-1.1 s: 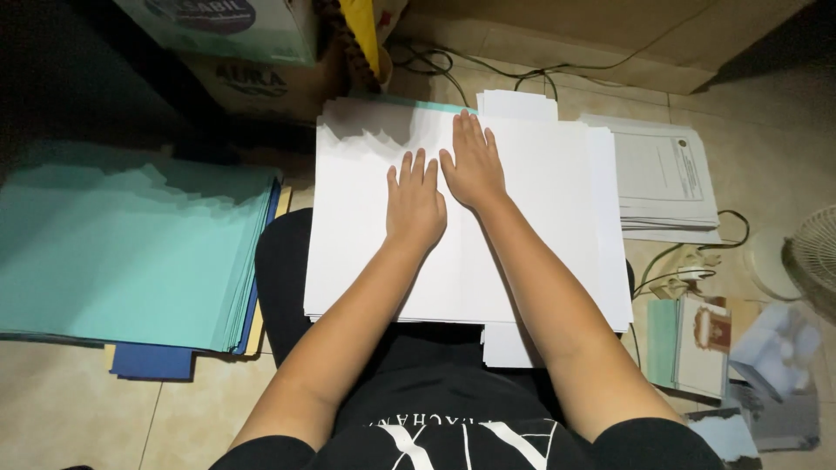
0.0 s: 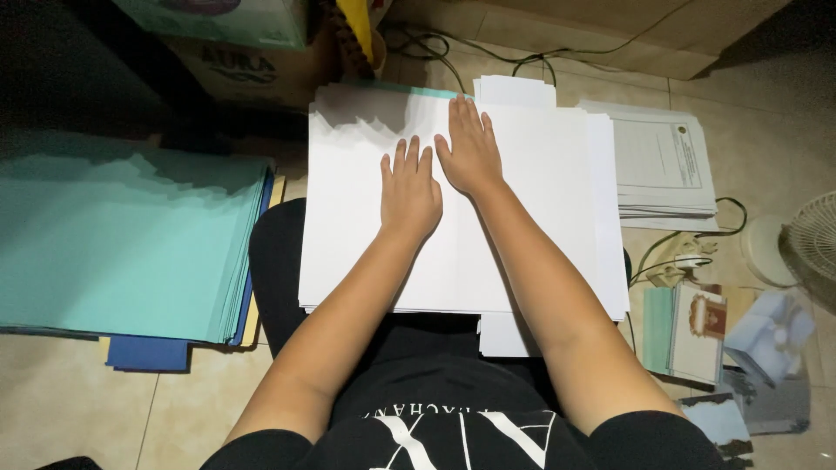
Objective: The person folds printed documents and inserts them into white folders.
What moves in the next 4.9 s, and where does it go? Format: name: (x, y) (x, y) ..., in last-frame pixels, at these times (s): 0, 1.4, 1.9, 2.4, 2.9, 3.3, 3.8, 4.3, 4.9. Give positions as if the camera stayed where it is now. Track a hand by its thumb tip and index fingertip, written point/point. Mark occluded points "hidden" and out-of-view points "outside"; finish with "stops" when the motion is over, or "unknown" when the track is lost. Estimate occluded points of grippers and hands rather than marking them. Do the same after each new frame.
left hand: (426, 176)/(427, 151) (427, 177)/(426, 151) (448, 201)/(443, 168) (464, 190)/(463, 156) (465, 148)/(458, 119) (452, 210)/(449, 177) (444, 209)/(443, 177) (449, 209)/(442, 178) (453, 211)/(441, 178)
right hand: (439, 135)/(455, 104) (439, 154)/(457, 122) (475, 169)/(483, 143) (505, 163)/(494, 155) (493, 167)/(489, 158) (477, 176)/(476, 158) (457, 159)/(462, 129) (538, 147)/(563, 129) (507, 168)/(533, 145)

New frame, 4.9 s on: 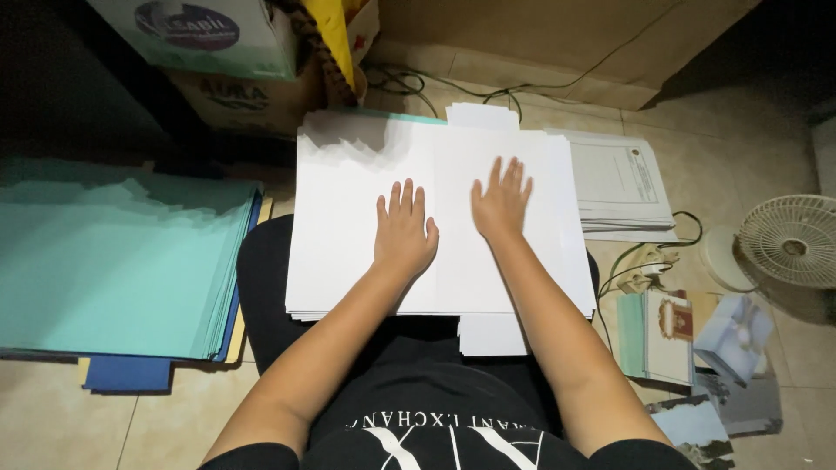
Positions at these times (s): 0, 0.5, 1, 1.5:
left hand: (429, 220)/(418, 192) (426, 219)/(415, 192) (436, 224)/(425, 194) (460, 224)/(449, 189)
right hand: (477, 181)/(499, 161) (433, 163)/(439, 138) (514, 175)/(535, 159) (514, 174)/(535, 158)

